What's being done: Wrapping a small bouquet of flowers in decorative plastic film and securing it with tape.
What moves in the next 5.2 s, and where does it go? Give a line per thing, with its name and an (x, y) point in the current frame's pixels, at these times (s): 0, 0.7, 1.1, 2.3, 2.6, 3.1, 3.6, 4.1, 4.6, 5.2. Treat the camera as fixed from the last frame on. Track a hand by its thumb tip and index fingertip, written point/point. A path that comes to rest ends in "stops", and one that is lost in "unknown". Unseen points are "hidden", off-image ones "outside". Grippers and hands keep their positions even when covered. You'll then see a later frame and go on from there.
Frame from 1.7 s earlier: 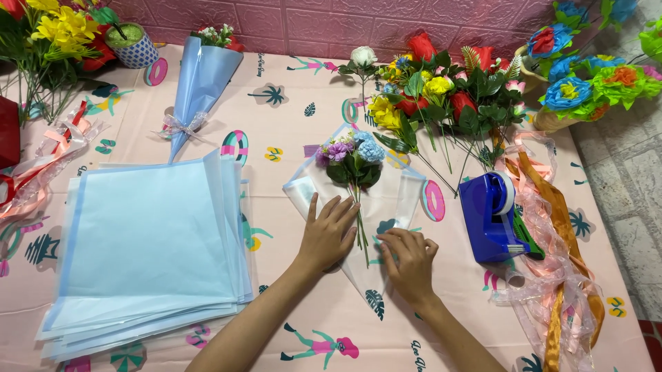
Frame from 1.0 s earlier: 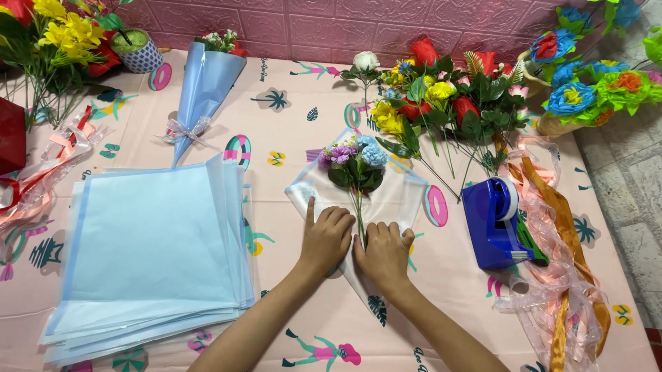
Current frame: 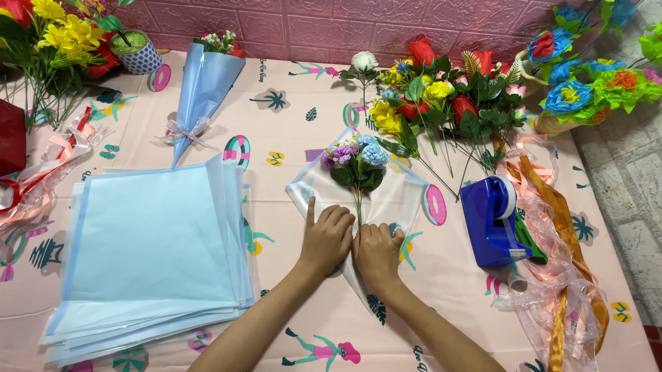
left hand: (351, 225)/(353, 220) (359, 230)/(361, 216) (360, 233)/(362, 217) (350, 232)/(358, 224) (350, 235)/(357, 225) (345, 231)/(352, 224) (355, 228)/(361, 206) stops
right hand: (360, 232)/(362, 239) (358, 231)/(363, 237) (371, 226)/(371, 227) (375, 237)/(365, 227) (368, 244)/(365, 228) (369, 234)/(368, 230) (420, 247)/(418, 259) (395, 262)/(396, 272) (379, 257)/(382, 270) (352, 266)/(360, 269)

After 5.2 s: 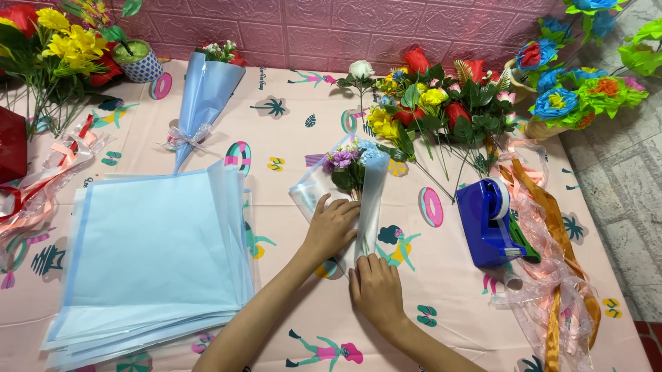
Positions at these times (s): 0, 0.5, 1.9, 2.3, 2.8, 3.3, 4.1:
left hand: (355, 230)/(361, 208) (360, 232)/(362, 207) (361, 225)/(360, 203) (358, 179)/(353, 183) (362, 165)/(359, 166) (360, 164)/(361, 167) (277, 200)/(302, 193)
right hand: (353, 269)/(361, 272) (363, 260)/(379, 230) (364, 221)/(369, 188) (365, 224)/(367, 188) (355, 281)/(376, 248) (347, 297)/(359, 261) (349, 299)/(358, 264)

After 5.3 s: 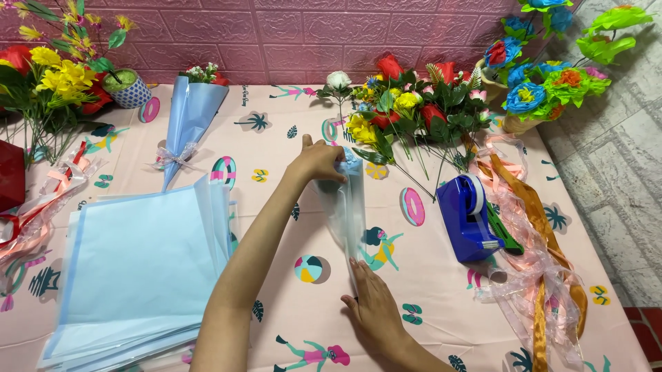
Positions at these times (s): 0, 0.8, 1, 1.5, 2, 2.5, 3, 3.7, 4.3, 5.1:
small blue and purple flower bouquet: (344, 179) (340, 184) (341, 184) (337, 185) (340, 187) (338, 187) (348, 212) (346, 209) (351, 188) (351, 188)
translucent wrapping film with blue border: (348, 212) (348, 218) (348, 218) (345, 217) (347, 222) (344, 223) (351, 249) (350, 246) (362, 224) (364, 219)
left hand: (348, 183)/(341, 164) (341, 186)/(324, 170) (339, 186)/(334, 169) (334, 186)/(310, 172) (339, 188)/(316, 178) (339, 190)/(328, 181) (347, 220)/(340, 207) (347, 218)/(340, 209) (349, 194)/(343, 189) (346, 191)/(342, 186)
right hand: (342, 295)/(353, 261) (363, 280)/(367, 278) (364, 280)/(364, 283) (370, 282)/(375, 286) (370, 278)/(388, 281) (352, 243)/(366, 235) (366, 178)/(359, 168) (352, 175)/(354, 171) (364, 224)/(369, 223) (415, 216)/(415, 215)

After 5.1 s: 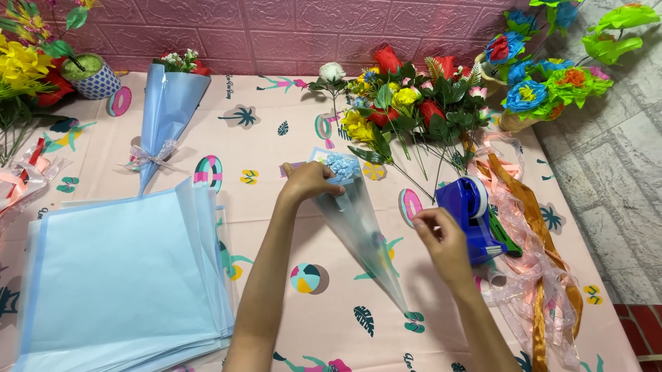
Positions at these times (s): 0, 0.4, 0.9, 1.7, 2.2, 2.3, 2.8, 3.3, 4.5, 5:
piece of clear tape: hidden hidden hidden hidden hidden hidden (494, 246) (492, 255) (358, 192) (354, 195)
left hand: (339, 192)/(334, 186) (341, 192)/(336, 188) (343, 189)/(337, 187) (344, 186)/(329, 190) (354, 190)/(337, 193) (354, 190)/(336, 192) stops
right hand: (414, 221)/(414, 220) (362, 247)/(354, 235) (358, 244)/(353, 228) (500, 239)/(498, 236) (488, 233)/(486, 243) (488, 235)/(485, 243) (498, 248)/(495, 251) (494, 258)/(492, 259) (358, 189)/(360, 186) (357, 191)/(357, 189)

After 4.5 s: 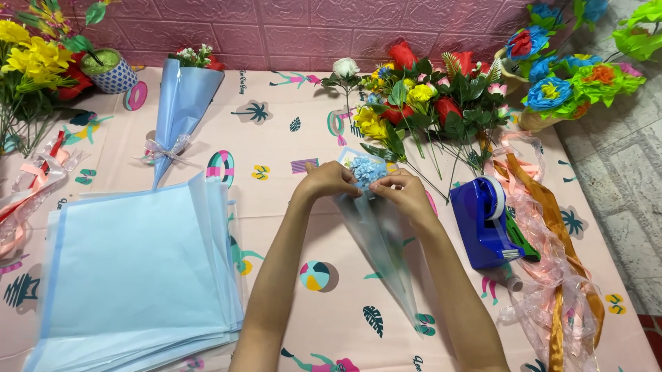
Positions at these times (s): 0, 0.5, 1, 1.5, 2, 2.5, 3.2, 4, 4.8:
left hand: (361, 193)/(356, 190) (361, 192)/(356, 191) (362, 192)/(357, 190) (363, 191)/(358, 188) (357, 190)/(355, 187) (367, 188)/(359, 188) (361, 187)/(355, 185) (359, 184)/(353, 179) (357, 190)/(353, 175)

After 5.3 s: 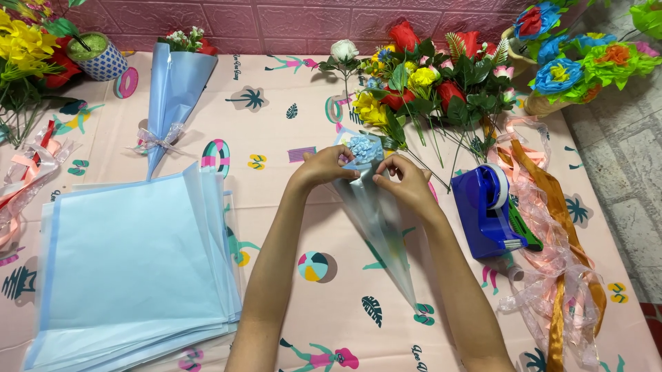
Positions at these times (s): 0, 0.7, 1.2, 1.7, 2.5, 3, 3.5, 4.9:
small blue and purple flower bouquet: (362, 168) (363, 170) (364, 170) (360, 171) (355, 165) (355, 166) (349, 161) (351, 167)
translucent wrapping film with blue border: (373, 212) (373, 213) (371, 215) (369, 213) (362, 205) (361, 206) (345, 201) (351, 207)
left hand: (356, 177)/(353, 162) (354, 174)/(354, 163) (368, 182)/(356, 163) (357, 174)/(351, 160) (338, 163)/(323, 158) (333, 159)/(318, 150) (334, 131)/(311, 118) (341, 169)/(333, 155)
right hand: (372, 178)/(377, 172) (358, 190)/(366, 180) (360, 189)/(369, 178) (363, 180)/(373, 171) (369, 172)/(381, 160) (379, 169)/(390, 154) (381, 160)/(403, 137) (359, 172)/(382, 137)

